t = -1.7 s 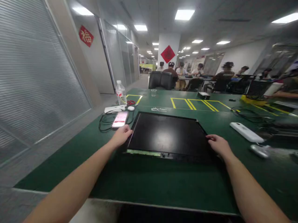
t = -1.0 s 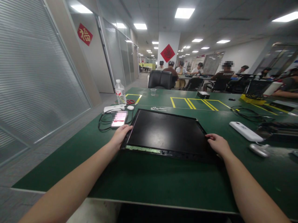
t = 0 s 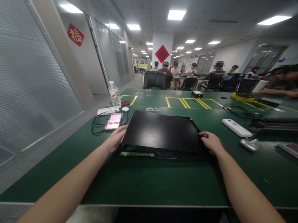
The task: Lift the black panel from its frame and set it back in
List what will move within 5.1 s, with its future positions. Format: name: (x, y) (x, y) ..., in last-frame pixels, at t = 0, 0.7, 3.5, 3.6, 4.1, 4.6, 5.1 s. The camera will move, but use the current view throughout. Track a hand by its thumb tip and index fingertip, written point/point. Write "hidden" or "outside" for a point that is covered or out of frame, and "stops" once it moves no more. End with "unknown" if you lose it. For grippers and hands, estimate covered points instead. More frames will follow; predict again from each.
black display panel: (162, 131) (161, 131) (225, 120) (227, 121) (224, 123) (221, 124) (220, 123)
left hand: (132, 130)/(129, 127) (132, 130)/(130, 125) (139, 142)/(139, 137) (139, 142)/(140, 137) (139, 142)/(140, 137) (139, 143)/(140, 137) (131, 137)/(133, 130)
right hand: (203, 138)/(199, 135) (203, 138)/(199, 135) (226, 130)/(239, 129) (228, 130)/(240, 131) (227, 130)/(240, 132) (224, 131)/(234, 130) (223, 129)/(231, 131)

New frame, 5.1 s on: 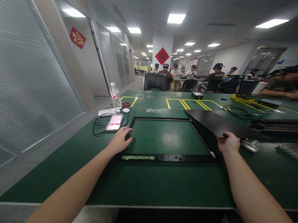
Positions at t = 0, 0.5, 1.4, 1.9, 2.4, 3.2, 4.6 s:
black display panel: (220, 124) (209, 124) (187, 123) (169, 128) (157, 129) (157, 128) (161, 130)
left hand: (132, 138)/(134, 131) (125, 136)/(129, 130) (114, 122)/(124, 123) (125, 129)/(130, 121) (119, 126)/(124, 115) (123, 128)/(126, 117) (128, 131)/(130, 121)

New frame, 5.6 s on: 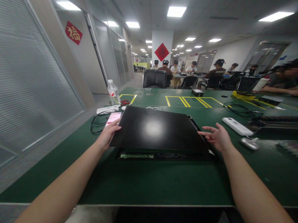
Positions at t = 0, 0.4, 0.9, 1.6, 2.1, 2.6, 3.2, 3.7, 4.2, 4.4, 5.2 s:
black display panel: (157, 129) (156, 128) (162, 130) (163, 132) stops
left hand: (123, 128)/(126, 118) (122, 127)/(125, 117) (128, 131)/(130, 121) (132, 134)/(132, 128) (133, 136)/(133, 127) (133, 137)/(132, 128) (134, 136)/(132, 128) (133, 131)/(132, 126) (134, 135)/(132, 132) (134, 135)/(132, 131) (133, 137)/(131, 132)
right hand: (214, 124)/(204, 128) (213, 124)/(204, 128) (214, 125)/(208, 129) (208, 125)/(203, 131) (203, 127)/(201, 134) (202, 128)/(200, 134) (202, 133)/(202, 135) (203, 133)/(202, 135) (203, 134)/(203, 134) stops

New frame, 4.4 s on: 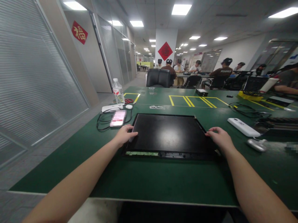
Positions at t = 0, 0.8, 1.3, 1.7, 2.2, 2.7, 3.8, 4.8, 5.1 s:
left hand: (138, 133)/(136, 129) (137, 135)/(135, 130) (137, 136)/(136, 129) (135, 146)/(139, 135) (132, 150)/(138, 143) (131, 149)/(139, 145) (131, 149)/(138, 142) (138, 139)/(139, 140) (138, 136)/(138, 137)
right hand: (208, 133)/(208, 132) (208, 133)/(208, 133) (208, 134)/(207, 134) (209, 134)/(207, 134) (208, 133)/(207, 134) (207, 133)/(207, 134) (208, 132)/(207, 132) (220, 128)/(220, 129) (238, 125)/(219, 121)

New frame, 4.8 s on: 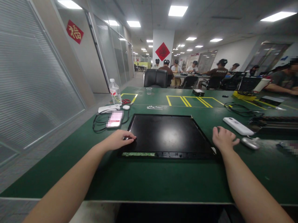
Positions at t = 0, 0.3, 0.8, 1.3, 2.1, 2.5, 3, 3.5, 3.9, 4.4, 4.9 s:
left hand: (135, 140)/(136, 141) (135, 137)/(135, 138) (130, 133)/(128, 127) (128, 133)/(125, 136) (128, 133)/(124, 137) (128, 133)/(124, 136) (129, 133)/(124, 136) (127, 132)/(125, 136) (129, 129)/(125, 130) (132, 130)/(126, 129) (132, 131)/(126, 130)
right hand: (216, 127)/(216, 128) (232, 124)/(214, 120) (214, 126)/(207, 126) (210, 129)/(211, 129) (212, 130)/(214, 131) (223, 127)/(216, 127) (221, 125)/(212, 123) (222, 126)/(213, 124) (221, 126)/(211, 124) (213, 125)/(207, 125) (211, 125)/(207, 123)

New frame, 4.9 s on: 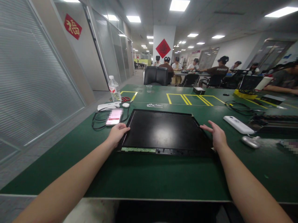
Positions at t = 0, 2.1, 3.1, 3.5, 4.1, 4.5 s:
left hand: (132, 129)/(126, 128) (130, 126)/(125, 126) (131, 126)/(125, 127) (132, 124)/(126, 124) (132, 129)/(132, 126) (133, 131)/(133, 125)

